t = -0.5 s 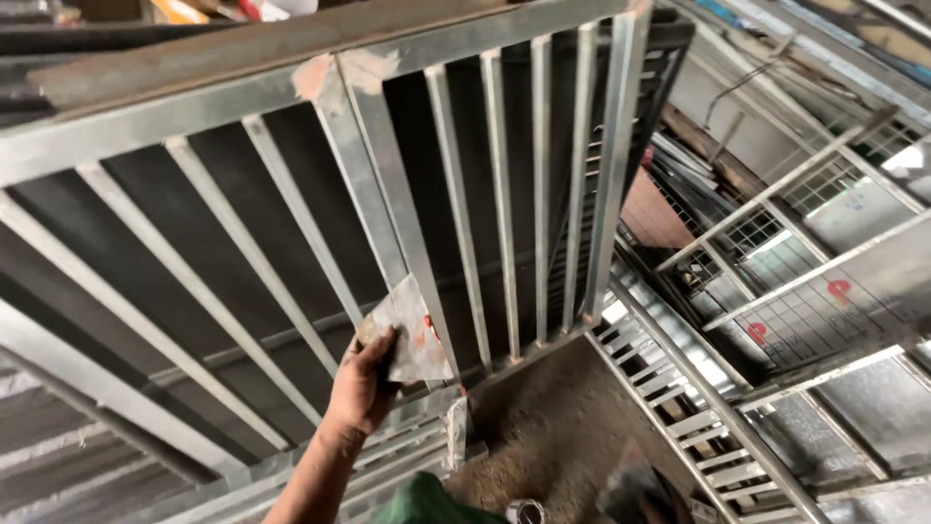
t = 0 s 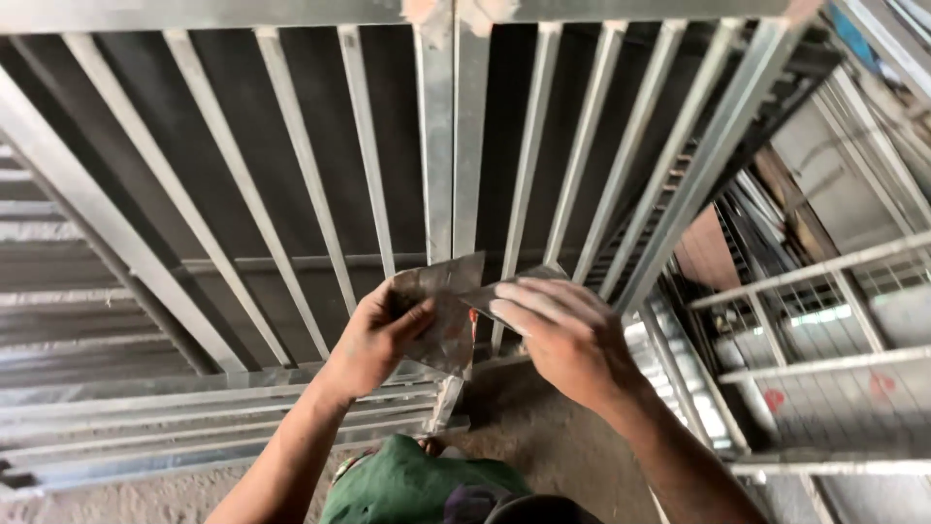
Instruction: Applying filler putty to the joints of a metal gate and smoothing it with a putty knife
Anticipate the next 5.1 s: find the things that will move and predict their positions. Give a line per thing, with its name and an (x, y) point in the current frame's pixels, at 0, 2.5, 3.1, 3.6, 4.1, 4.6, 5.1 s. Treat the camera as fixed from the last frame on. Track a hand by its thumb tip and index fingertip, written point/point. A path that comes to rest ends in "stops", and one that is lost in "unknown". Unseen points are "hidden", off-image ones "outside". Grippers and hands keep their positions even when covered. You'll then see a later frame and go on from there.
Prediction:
wide putty-stained metal scraper: (439, 310) hidden hidden hidden outside (381, 358) (420, 439)
small metal putty knife: (509, 293) (490, 39) (464, 4) (457, 19) (406, 202) (386, 374) (555, 445)
right hand: (516, 316)/(491, 312) (507, 40)/(482, 31) (441, 34)/(425, 29) (449, 38)/(429, 39) (429, 207)/(415, 197) (391, 424)/(371, 415) (572, 466)/(569, 440)

